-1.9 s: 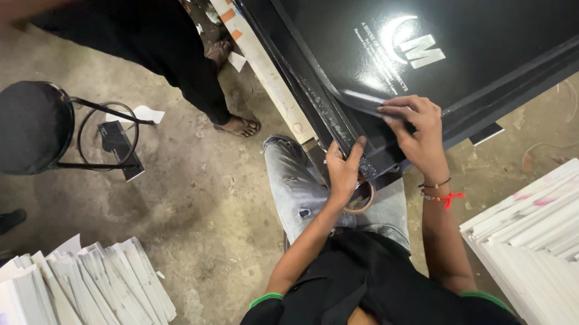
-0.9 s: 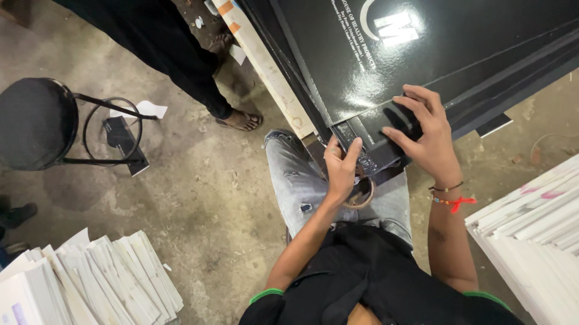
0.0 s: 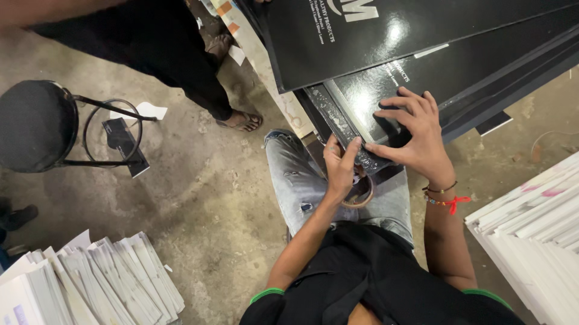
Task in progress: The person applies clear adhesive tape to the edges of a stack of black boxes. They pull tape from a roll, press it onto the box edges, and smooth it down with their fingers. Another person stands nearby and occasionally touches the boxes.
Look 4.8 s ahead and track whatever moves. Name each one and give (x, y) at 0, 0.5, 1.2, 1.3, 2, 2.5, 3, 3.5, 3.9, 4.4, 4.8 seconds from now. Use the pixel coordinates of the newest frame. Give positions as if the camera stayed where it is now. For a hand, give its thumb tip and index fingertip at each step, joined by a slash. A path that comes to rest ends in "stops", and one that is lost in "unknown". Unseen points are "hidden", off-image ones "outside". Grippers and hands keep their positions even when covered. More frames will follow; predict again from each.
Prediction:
glossy black printed sheet: (452, 63) (448, 35) (443, 37) (443, 34) (428, 17) (432, 25) stops
left hand: (357, 140)/(356, 134) (368, 138)/(361, 129) (359, 131)/(358, 131) (356, 130)/(357, 131) (353, 134)/(354, 131) (359, 140)/(356, 129) (358, 145)/(357, 133) stops
right hand: (370, 146)/(377, 117) (382, 130)/(380, 132) (385, 121)/(383, 117) (387, 102)/(391, 103) (354, 86)/(354, 87) (367, 123)/(364, 119) (370, 151)/(376, 113) (368, 153)/(376, 115) (369, 156)/(376, 117) (370, 152)/(378, 121) (372, 147)/(381, 125)

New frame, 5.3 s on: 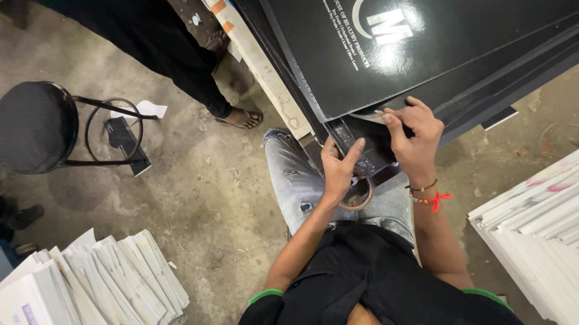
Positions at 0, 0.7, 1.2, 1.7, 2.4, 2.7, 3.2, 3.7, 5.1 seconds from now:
glossy black printed sheet: (385, 122) (384, 130) (385, 129) (385, 129) (456, 40) (454, 35) (450, 34) (463, 17) hidden
left hand: (361, 140)/(355, 139) (359, 141)/(357, 135) (359, 141)/(358, 133) (359, 142)/(357, 134) (358, 141)/(357, 131) (358, 141)/(357, 132) (357, 142)/(356, 132) (359, 141)/(359, 132) (357, 139)/(354, 124)
right hand: (388, 111)/(388, 115) (375, 145)/(395, 141) (373, 154)/(386, 136) (371, 151)/(384, 136) (376, 146)/(385, 136) (380, 143)/(385, 138) (391, 121)/(393, 124) (439, 72)/(436, 82) (333, 123)/(332, 109)

